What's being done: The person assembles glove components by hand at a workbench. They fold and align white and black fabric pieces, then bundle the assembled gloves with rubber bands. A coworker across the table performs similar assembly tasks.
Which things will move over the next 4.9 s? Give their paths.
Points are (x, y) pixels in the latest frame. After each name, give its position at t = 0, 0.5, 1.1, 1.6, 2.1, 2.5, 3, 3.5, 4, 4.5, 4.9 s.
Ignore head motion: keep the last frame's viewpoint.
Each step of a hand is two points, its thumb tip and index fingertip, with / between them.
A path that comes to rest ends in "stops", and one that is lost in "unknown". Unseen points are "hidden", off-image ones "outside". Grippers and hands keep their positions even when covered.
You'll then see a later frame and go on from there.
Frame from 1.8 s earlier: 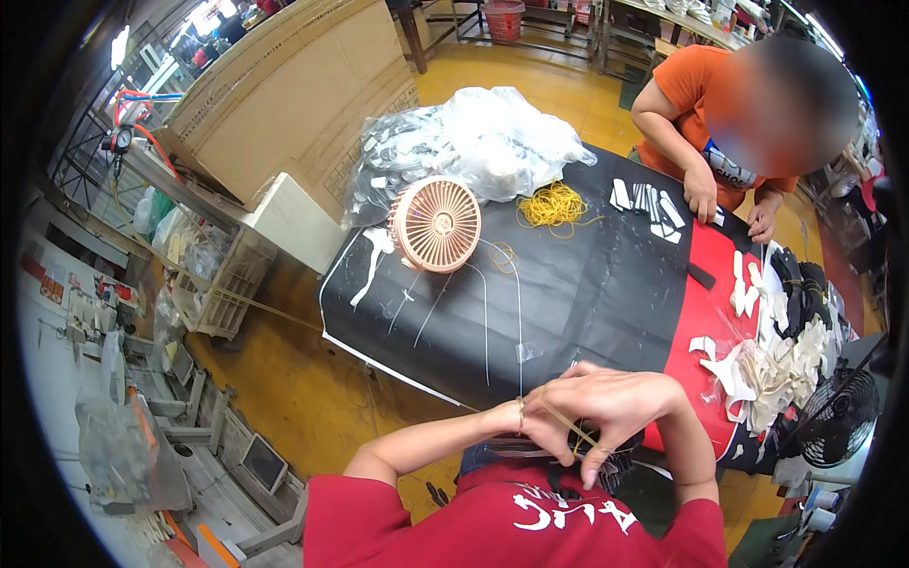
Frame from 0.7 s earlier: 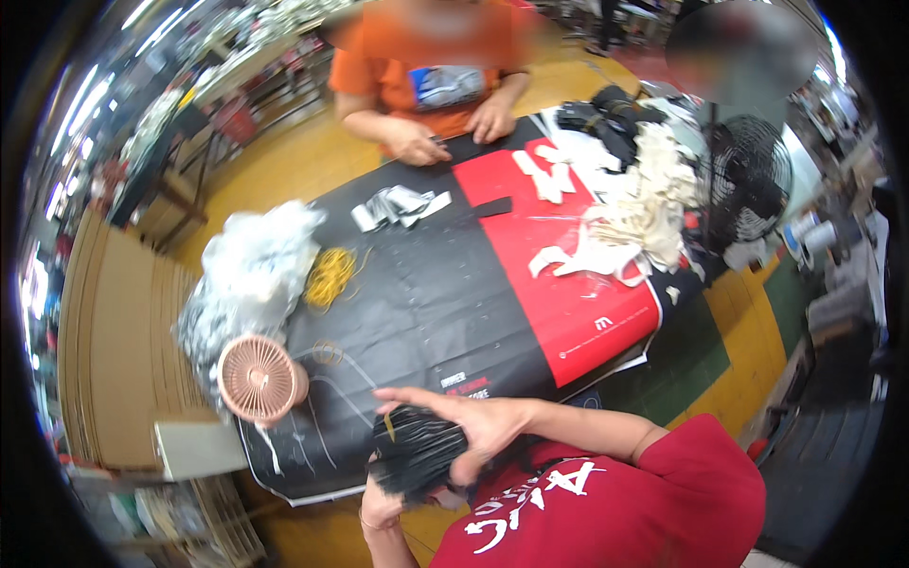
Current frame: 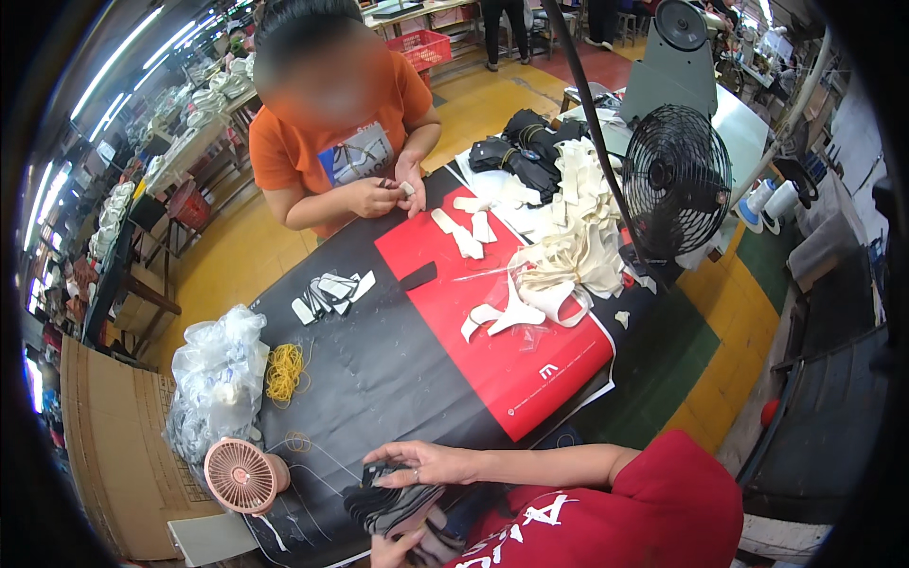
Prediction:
bundle of black, grey and white fabric pieces: (405, 514) hidden hidden hidden hidden (264, 531) stops
banded bundle of black fabric pieces: (508, 158) (508, 158) (499, 158) (516, 130) (460, 171) (387, 394) (385, 425) (382, 424) (380, 441) stops
stack of curved black fabric pieces: hidden hidden hidden (537, 146) (493, 181) (418, 368) (436, 375) (416, 391) (413, 410) (419, 396) (415, 405)
left hand: (411, 531)/(386, 500) (370, 475)/(324, 461) (357, 462)/(308, 457) (356, 462)/(307, 461) (380, 486)/(319, 492) (450, 421)/(399, 389) (386, 433)/(413, 406) (392, 428)/(423, 412) (394, 446)/(426, 420) (364, 471)/(372, 429) (417, 432)/(407, 421)
right hand: (384, 483)/(362, 459) (517, 173)/(520, 168) (499, 176)/(511, 144) (512, 135)/(513, 116) (468, 194)/(490, 131) (414, 391)/(405, 352) (443, 388)/(434, 382) (420, 430)/(414, 371) (410, 447)/(410, 359) (427, 411)/(428, 415) (394, 454)/(383, 381)

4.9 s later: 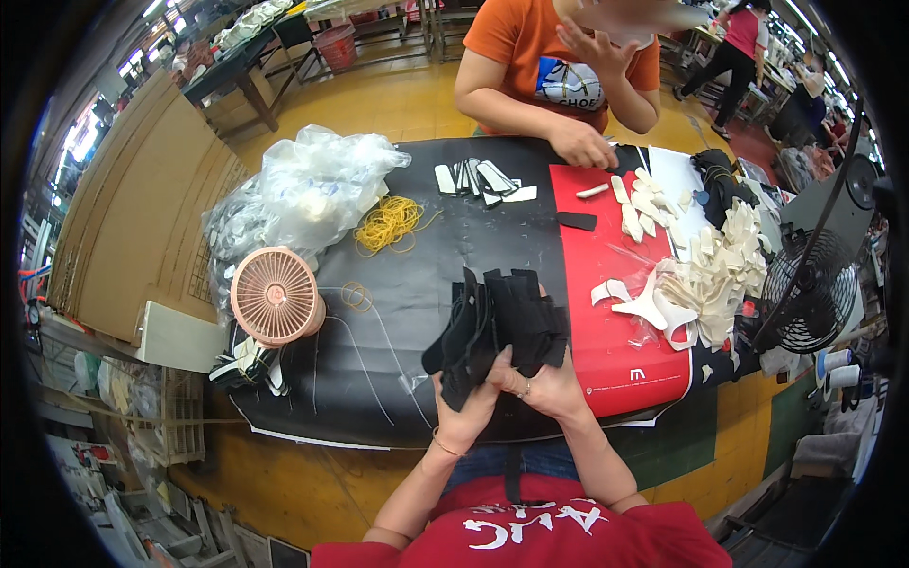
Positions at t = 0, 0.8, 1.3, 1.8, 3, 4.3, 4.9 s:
banded bundle of black fabric pieces: (463, 345) (430, 335) (463, 383) (394, 252) stops
stack of curved black fabric pieces: (528, 329) (543, 317) (556, 316) (640, 332) (498, 320) (522, 337) (495, 348)
left hand: (505, 357)/(498, 341) (455, 331)/(475, 309) (478, 375)/(472, 348) (402, 280)/(359, 229) (502, 327)/(509, 361) (509, 355)/(542, 363) (491, 381)/(510, 366)
right hand: (483, 365)/(517, 288) (567, 299)/(519, 293) (569, 282)/(553, 280) (667, 293)/(656, 277) (538, 356)/(535, 333) (686, 347)/(695, 349) (511, 371)/(519, 341)

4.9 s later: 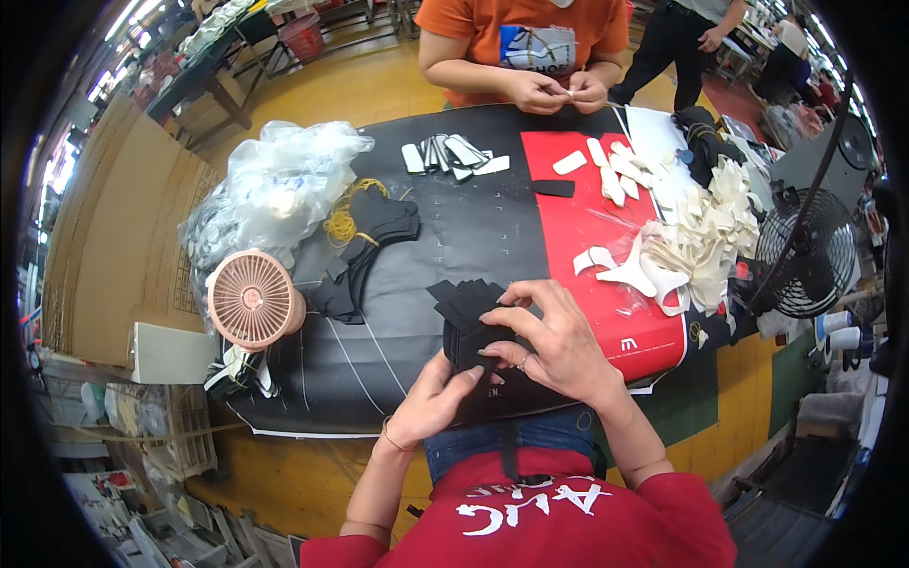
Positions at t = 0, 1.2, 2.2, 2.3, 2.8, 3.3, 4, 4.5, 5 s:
stack of curved black fabric pieces: (474, 329) (413, 330) (408, 333) (418, 331) (409, 332) (328, 351) (409, 339) (315, 361) (402, 343)
small pile of curved black fabric pieces: hidden hidden (422, 279) (422, 279) (422, 279) (422, 279) (422, 279) (426, 314) (429, 285)
left hand: (474, 364)/(494, 346) (417, 338)/(424, 326) (429, 363)/(409, 333) (455, 365)/(431, 329) (436, 363)/(420, 335) (360, 364)/(342, 344) (431, 357)/(427, 340) (328, 371)/(339, 353) (416, 369)/(418, 348)
right hand: (493, 352)/(498, 321) (449, 330)/(456, 320) (447, 352)/(462, 351) (466, 339)/(473, 350) (537, 294)/(578, 258) (450, 292)/(470, 264) (508, 320)/(525, 290) (444, 325)/(446, 332) (444, 362)/(446, 336)

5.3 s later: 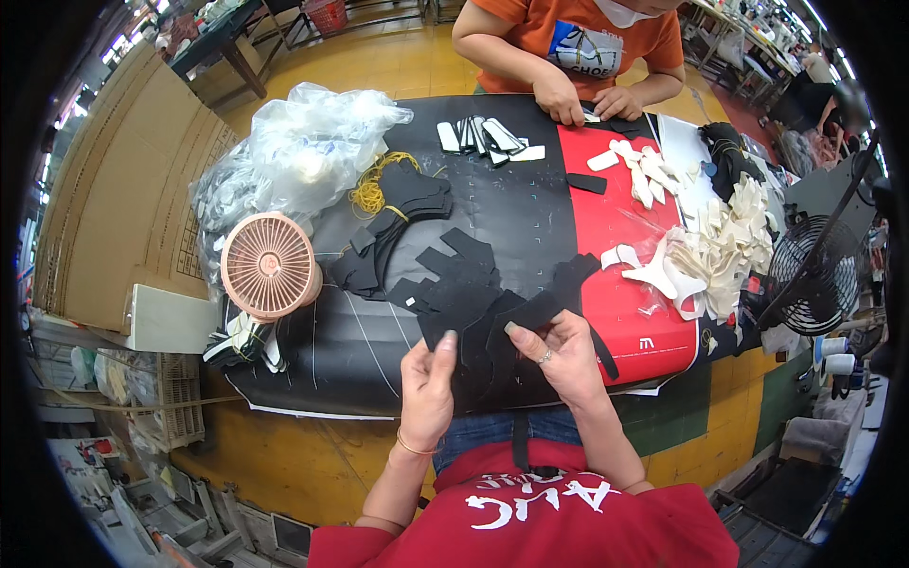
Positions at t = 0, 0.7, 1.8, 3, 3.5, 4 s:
stack of curved black fabric pieces: (457, 315) (445, 319) (435, 318) (302, 339) (464, 317) (468, 323)
small pile of curved black fabric pieces: (574, 281) (574, 281) (584, 301) stops
left hand: (450, 339)/(463, 325) (477, 344)/(456, 315) (431, 322)/(437, 310) (303, 360)/(319, 327) (473, 342)/(480, 325) (453, 330)/(470, 318)
right hand: (509, 333)/(511, 320) (505, 350)/(521, 308) (601, 292)/(643, 250) (471, 287)/(485, 252) (494, 337)/(515, 316) (597, 283)/(636, 257)

